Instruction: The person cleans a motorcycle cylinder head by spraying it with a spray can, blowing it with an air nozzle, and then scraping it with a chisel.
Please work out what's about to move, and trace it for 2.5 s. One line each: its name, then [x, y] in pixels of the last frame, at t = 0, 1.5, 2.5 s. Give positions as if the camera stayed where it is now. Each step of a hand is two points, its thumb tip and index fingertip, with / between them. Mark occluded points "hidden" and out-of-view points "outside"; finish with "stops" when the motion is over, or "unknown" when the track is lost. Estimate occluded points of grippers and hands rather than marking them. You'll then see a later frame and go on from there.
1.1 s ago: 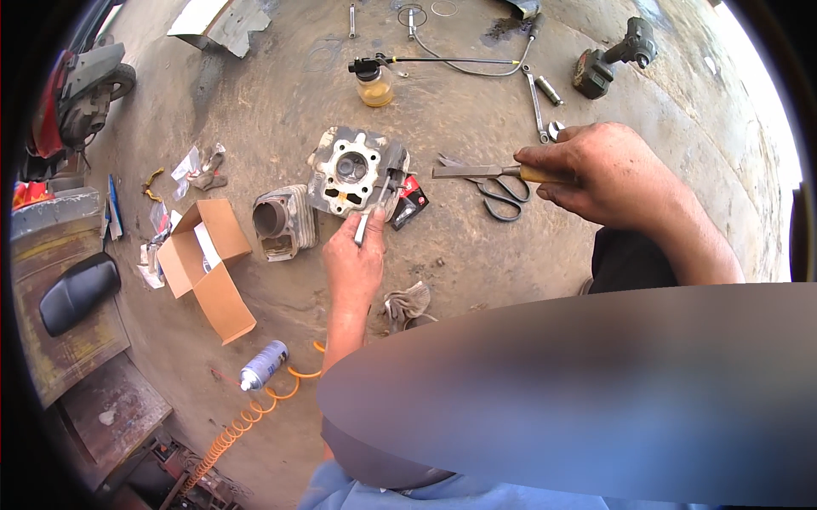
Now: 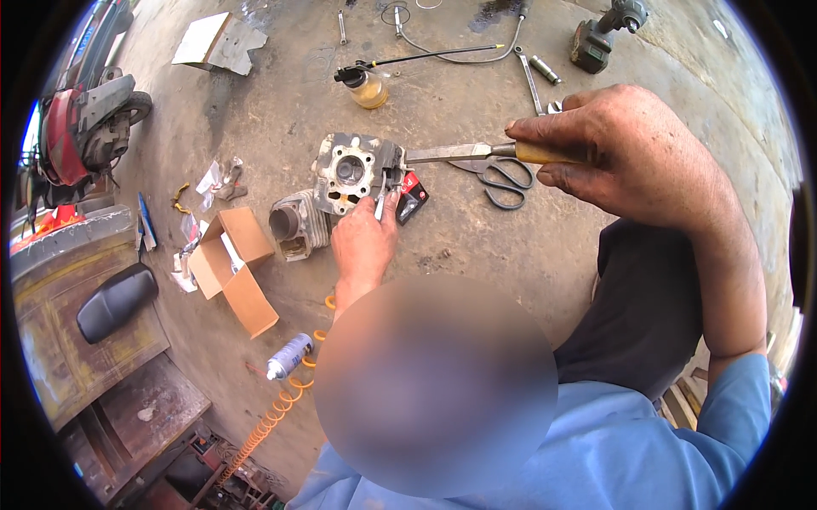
chisel with yellow wooden handle: [500, 152] [495, 174] [499, 146]
metal air blow gun with orange coiled hose: [382, 201] [390, 202] [416, 199]
left hand: [390, 198]/[371, 212] [400, 198]/[383, 218] [425, 199]/[407, 209]
right hand: [557, 174]/[522, 130] [542, 183]/[522, 166] [551, 169]/[520, 130]

